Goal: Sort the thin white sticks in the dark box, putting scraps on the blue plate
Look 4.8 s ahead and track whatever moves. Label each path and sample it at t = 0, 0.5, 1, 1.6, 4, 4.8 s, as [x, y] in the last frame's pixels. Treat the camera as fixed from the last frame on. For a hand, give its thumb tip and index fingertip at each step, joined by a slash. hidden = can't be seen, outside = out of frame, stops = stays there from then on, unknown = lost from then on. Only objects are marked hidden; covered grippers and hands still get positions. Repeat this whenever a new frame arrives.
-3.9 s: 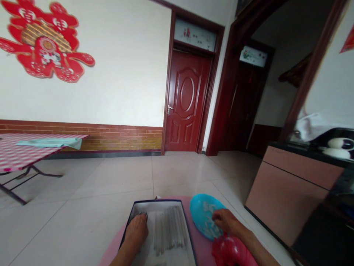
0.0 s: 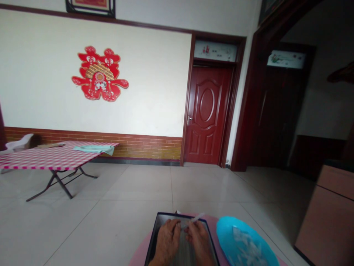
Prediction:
left hand: [177, 225]/[181, 222] [171, 214]/[174, 218] [170, 212]/[173, 220] [176, 216]/[179, 216] [184, 221]/[186, 217] [185, 224]/[189, 218]

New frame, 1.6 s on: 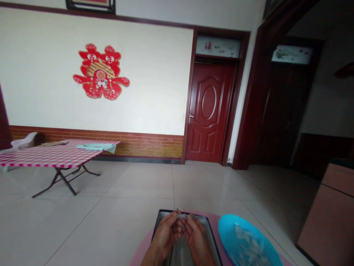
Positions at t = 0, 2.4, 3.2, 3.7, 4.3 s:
left hand: [178, 213]/[181, 213] [186, 218]/[188, 214] [187, 221]/[191, 216] [186, 223]/[190, 217] [181, 224]/[185, 218]
right hand: [188, 217]/[187, 218] [230, 238]/[228, 239] [193, 216]/[191, 212] [190, 218]/[187, 214] [189, 219]/[186, 215]

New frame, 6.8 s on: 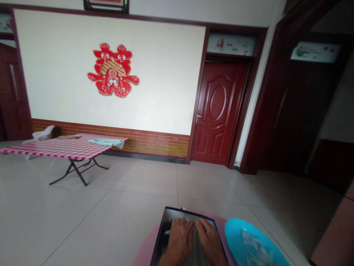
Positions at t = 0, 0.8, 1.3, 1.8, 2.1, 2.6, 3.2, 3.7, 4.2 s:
translucent white stick: hidden hidden hidden [182, 212] [178, 218] [179, 214] [185, 215] [187, 216] [189, 217]
left hand: [190, 227]/[194, 226] [190, 228]/[194, 226] [191, 228]/[195, 227] [183, 210]/[185, 217] [184, 212]/[182, 208] [184, 210]/[178, 204] [191, 217]/[186, 209] [192, 218]/[187, 211] [195, 220]/[191, 214]

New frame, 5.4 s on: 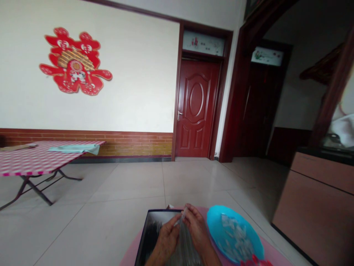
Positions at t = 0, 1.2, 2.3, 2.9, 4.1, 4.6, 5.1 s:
translucent white stick: [181, 218] [180, 217] [177, 218] hidden hidden [161, 220] [160, 219]
left hand: [182, 222]/[184, 217] [180, 219]/[183, 229] [173, 225]/[177, 225] outside [170, 236]/[170, 236] [163, 216]/[164, 213] [162, 212]/[161, 220]
right hand: [186, 208]/[186, 206] [183, 209]/[179, 208] [187, 205]/[183, 204] [189, 205]/[186, 204] [186, 208]/[185, 205] [166, 249]/[161, 254] [162, 250]/[156, 256]

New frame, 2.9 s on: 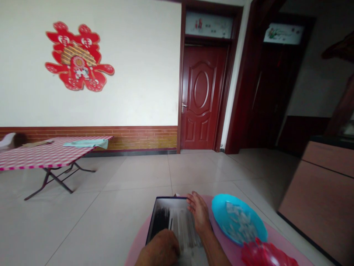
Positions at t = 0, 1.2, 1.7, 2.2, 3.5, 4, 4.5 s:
translucent white stick: hidden hidden [168, 206] [167, 204] [189, 207] [191, 206] [192, 206]
left hand: [179, 258]/[179, 265] [177, 219]/[177, 220] [170, 203]/[171, 200] [169, 199]/[168, 206] [171, 198]/[171, 203] [178, 203]/[177, 203] [184, 210]/[184, 198]
right hand: [194, 193]/[192, 192] [191, 196]/[190, 193] [174, 230]/[169, 234] [170, 231]/[165, 236] [189, 201]/[184, 206] [190, 202]/[185, 199] [194, 202]/[189, 205]

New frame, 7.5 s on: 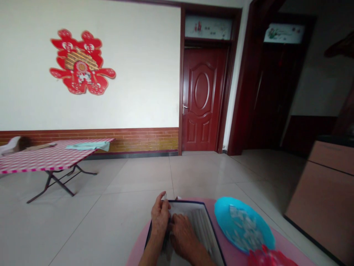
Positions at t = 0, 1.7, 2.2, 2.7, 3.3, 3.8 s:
translucent white stick: [165, 203] [166, 204] [167, 215] [167, 216] [168, 219] [174, 218]
left hand: [168, 198]/[165, 193] [169, 199]/[165, 192] [170, 201]/[167, 193] [169, 201]/[167, 193] [172, 198]/[170, 198] [182, 203]/[181, 210]
right hand: [172, 232]/[168, 232] [169, 237]/[163, 236] [169, 237]/[161, 226] [182, 222]/[174, 222] [184, 217]/[179, 217] outside

